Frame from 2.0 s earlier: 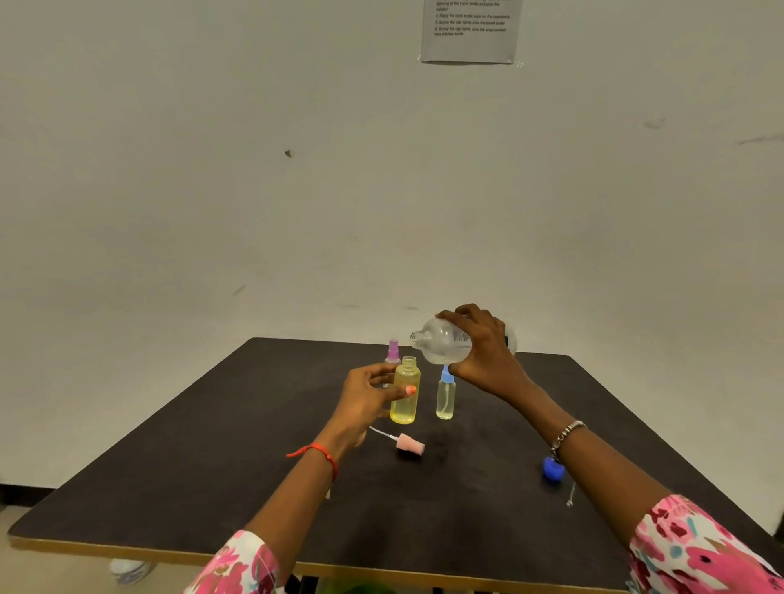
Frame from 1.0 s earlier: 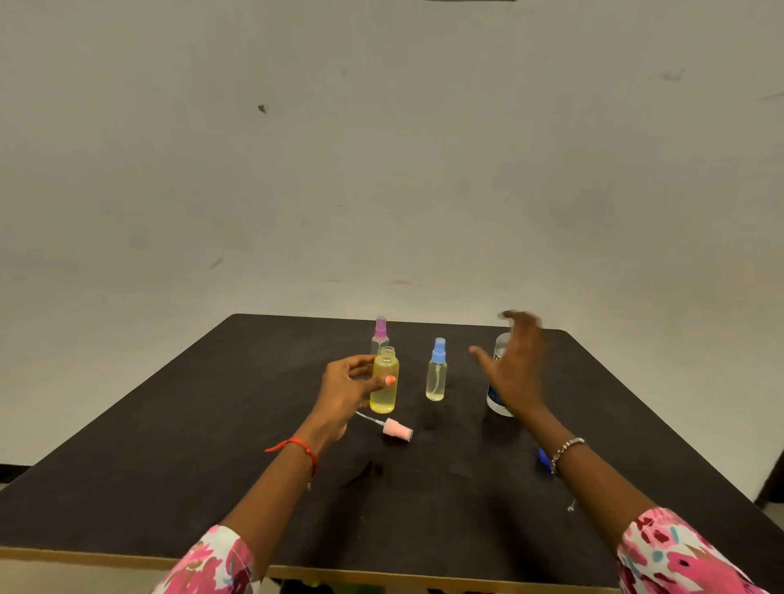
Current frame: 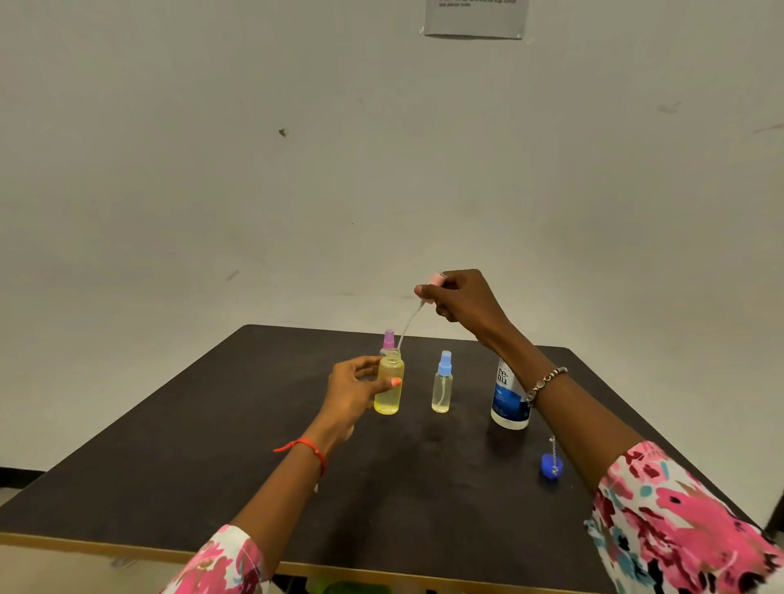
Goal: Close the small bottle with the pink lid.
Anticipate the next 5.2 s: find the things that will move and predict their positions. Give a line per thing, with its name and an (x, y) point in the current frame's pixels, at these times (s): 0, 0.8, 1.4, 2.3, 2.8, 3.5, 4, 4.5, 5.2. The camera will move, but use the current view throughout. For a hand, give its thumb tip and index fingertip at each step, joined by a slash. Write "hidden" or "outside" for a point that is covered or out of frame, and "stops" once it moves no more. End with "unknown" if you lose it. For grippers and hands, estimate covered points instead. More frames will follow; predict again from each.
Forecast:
small yellowish spray bottle: (390, 383) (395, 380) (395, 379) (394, 375) (395, 375) (392, 378) (387, 377) (362, 388) (323, 386)
pink spray lid with tube: (432, 285) (404, 332) (401, 332) (398, 329) (398, 330) (398, 333) (389, 333) (364, 347) (325, 355)
left hand: (398, 381)/(386, 359) (406, 377)/(393, 354) (404, 373)/(394, 352) (403, 367)/(394, 346) (403, 368)/(395, 347) (400, 371)/(396, 351) (394, 369)/(388, 350) (373, 376)/(361, 354) (358, 465)/(323, 421)
right hand: (417, 287)/(423, 301) (378, 343)/(418, 351) (384, 340)/(403, 344) (388, 342)/(394, 340) (389, 343)/(394, 340) (380, 347)/(394, 348) (373, 346)/(387, 350) (347, 366)/(363, 356) (312, 373)/(325, 364)

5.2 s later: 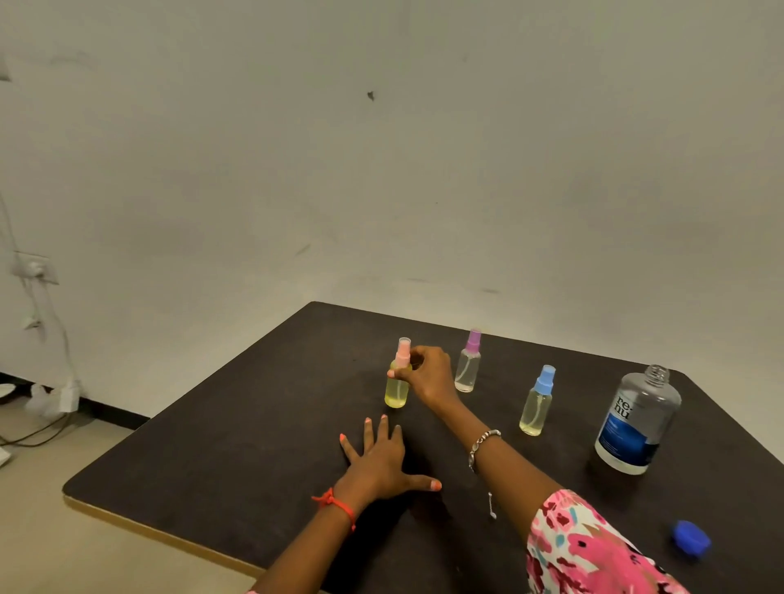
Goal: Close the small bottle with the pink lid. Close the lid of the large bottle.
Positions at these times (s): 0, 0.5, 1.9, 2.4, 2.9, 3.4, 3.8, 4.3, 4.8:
blue bottle cap: (691, 538) (691, 538) (677, 351) (660, 363) stops
left hand: (435, 485)/(394, 423) (436, 484)/(398, 425) (679, 402)/(618, 358) (678, 403)/(647, 375) (675, 406)/(643, 378) (674, 405)/(642, 376) stops
right hand: (388, 370)/(401, 361) (413, 381)/(425, 367) (673, 363)/(668, 341) (641, 368)/(663, 369) (653, 369)/(651, 364) (648, 362)/(653, 361) (629, 361)/(676, 373) (636, 368)/(674, 374) (640, 368)/(661, 369)

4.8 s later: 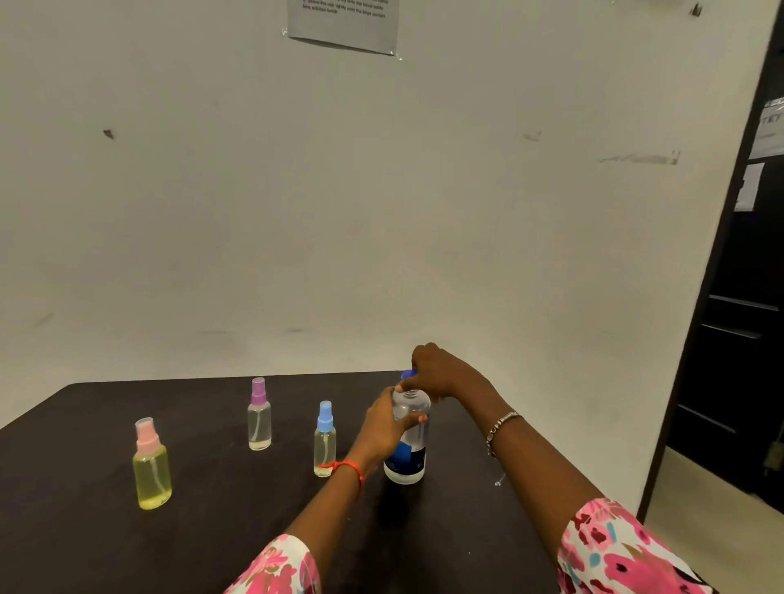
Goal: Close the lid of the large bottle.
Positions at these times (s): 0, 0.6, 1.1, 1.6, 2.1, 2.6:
left hand: (425, 412)/(408, 385) (425, 415)/(409, 391) (424, 414)/(410, 390) (424, 415)/(409, 391) (424, 417)/(408, 390) (424, 429)/(381, 386)
right hand: (399, 384)/(415, 380) (408, 386)/(417, 384) (402, 370)/(416, 382) (400, 376)/(409, 380) (413, 382)/(400, 376) (413, 387)/(393, 373)

